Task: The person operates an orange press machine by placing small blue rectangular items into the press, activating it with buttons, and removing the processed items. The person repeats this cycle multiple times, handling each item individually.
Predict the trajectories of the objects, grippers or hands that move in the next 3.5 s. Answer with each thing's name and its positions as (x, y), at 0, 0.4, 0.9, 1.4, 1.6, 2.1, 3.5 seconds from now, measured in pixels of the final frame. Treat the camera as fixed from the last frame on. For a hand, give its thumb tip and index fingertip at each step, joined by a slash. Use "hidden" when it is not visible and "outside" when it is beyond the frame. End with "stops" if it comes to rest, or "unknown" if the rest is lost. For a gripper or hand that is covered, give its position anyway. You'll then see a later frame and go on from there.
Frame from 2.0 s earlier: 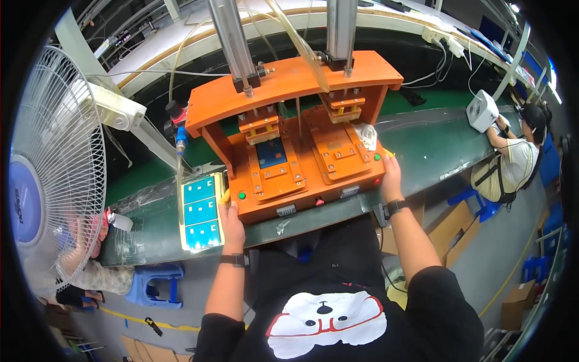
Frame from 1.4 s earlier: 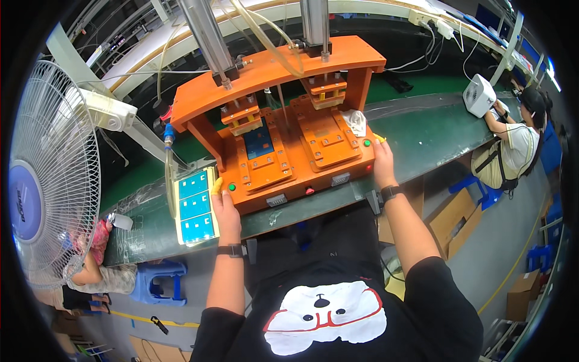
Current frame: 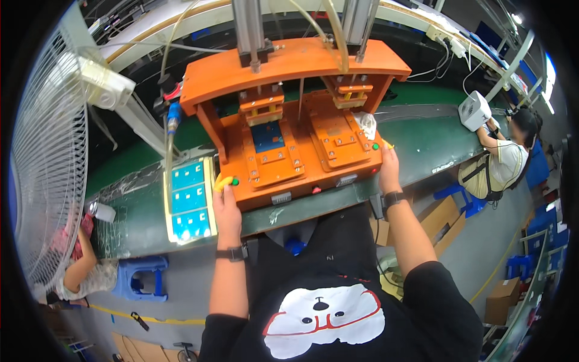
black plastic frame: hidden hidden hidden hidden (416, 109) (308, 156) (270, 153)
left hand: (227, 186)/(229, 177) (221, 196)/(226, 187) (213, 202)/(221, 191) (216, 205)/(225, 196) (220, 200)/(232, 192) (223, 196)/(233, 186) (238, 198)/(221, 185)
right hand: (385, 145)/(378, 141) (383, 152)/(383, 143) (383, 115)/(386, 102) (383, 103)/(381, 96) (424, 111)/(422, 105) (368, 208)/(365, 201) (279, 204)/(265, 182)

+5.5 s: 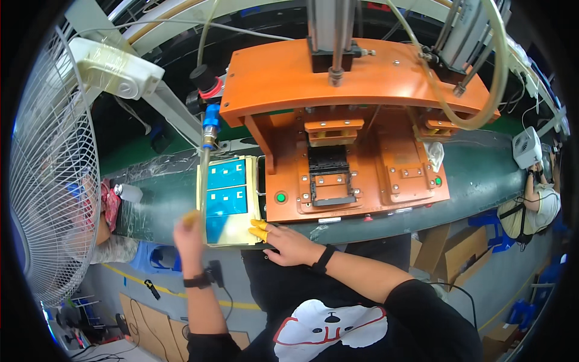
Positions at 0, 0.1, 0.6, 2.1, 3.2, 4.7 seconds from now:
blue rectangular film: (214, 227) (185, 219) (221, 273) (327, 159) stops
left hand: (199, 218)/(198, 215) (163, 214)/(162, 210) (194, 275)/(188, 260) (301, 131)/(294, 112) (264, 208)/(252, 191) (257, 207)/(258, 188)
right hand: (268, 254)/(253, 231) (267, 255)/(250, 232) (332, 230)/(332, 204) (425, 121)/(419, 123) (443, 183)/(439, 172) (444, 190)/(439, 176)

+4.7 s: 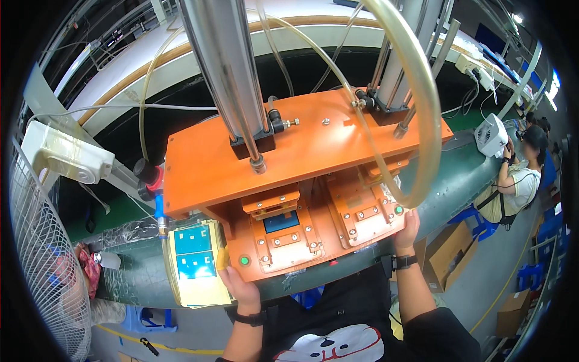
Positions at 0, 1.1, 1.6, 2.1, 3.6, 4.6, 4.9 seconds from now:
left hand: (227, 268)/(225, 250) (228, 267)/(228, 248) (229, 267)/(227, 248) (228, 266)/(228, 249) (232, 263)/(228, 247) (250, 249)/(228, 232) (247, 249)/(229, 235)

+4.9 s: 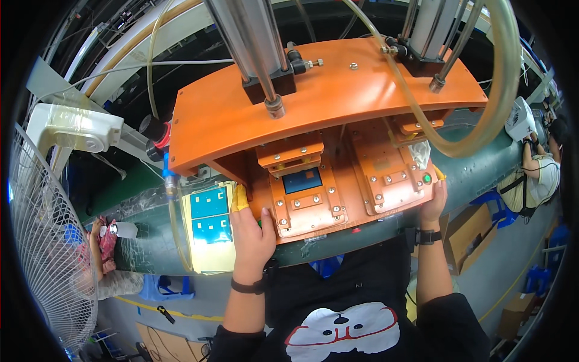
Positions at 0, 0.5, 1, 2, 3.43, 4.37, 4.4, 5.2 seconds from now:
left hand: (265, 211)/(246, 196) (268, 210)/(248, 194) (271, 211)/(252, 195) (269, 212)/(257, 199) (257, 226)/(246, 211) (255, 229)/(251, 210) (255, 229)/(251, 211) (253, 244)/(241, 229)

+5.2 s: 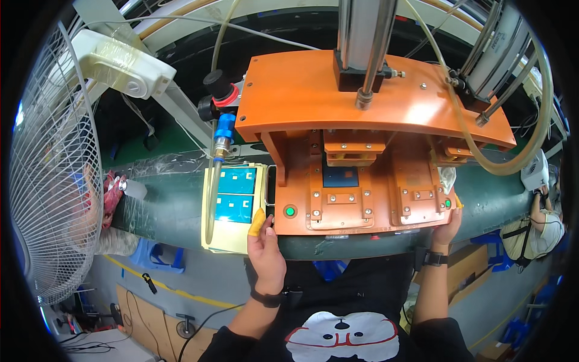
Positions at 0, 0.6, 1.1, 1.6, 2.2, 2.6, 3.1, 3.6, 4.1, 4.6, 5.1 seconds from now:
left hand: (271, 231)/(262, 214) (250, 234)/(240, 218) (258, 232)/(250, 215) (246, 234)/(236, 217) (251, 229)/(246, 212) (238, 229)/(234, 211) (255, 229)/(245, 210) (267, 233)/(252, 214) (256, 225)/(249, 208) (254, 207)/(253, 194) (264, 213)/(262, 199)
right hand: (458, 208)/(451, 196) (459, 207)/(451, 196) (457, 208)/(451, 195) (458, 208)/(450, 197) (457, 209)/(450, 198) (455, 209)/(449, 196) (456, 208)/(450, 194) (454, 208)/(450, 193) (447, 207)/(446, 193) (456, 159)/(458, 146) (447, 134)/(451, 129)

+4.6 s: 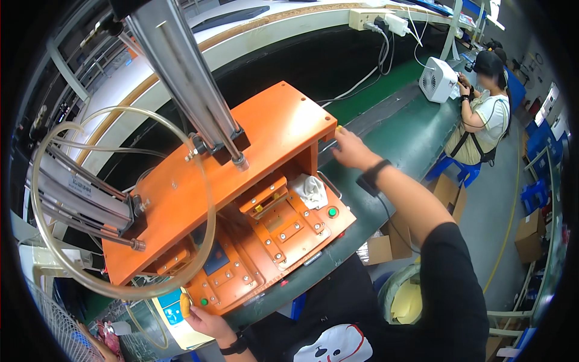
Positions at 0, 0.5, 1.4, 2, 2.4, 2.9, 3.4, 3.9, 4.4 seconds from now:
blue rectangular film: (175, 312) (175, 312) (175, 312) (175, 312) (175, 312) (175, 312) (183, 311) (159, 311) (183, 359)
left hand: (190, 307)/(184, 297) (201, 306)/(192, 298) (209, 300)/(201, 291) (210, 303)/(206, 293) (223, 314)/(203, 303) (203, 318)/(186, 312) (207, 315)/(188, 307) (143, 313)/(139, 309) outside
right hand: (336, 149)/(331, 135) (314, 134)/(315, 125) (265, 313)/(257, 314) (241, 303)/(224, 279) (259, 344)/(238, 333) (245, 349)/(237, 338) (245, 343)/(236, 333) (243, 343)/(233, 334) (250, 336)/(235, 330)

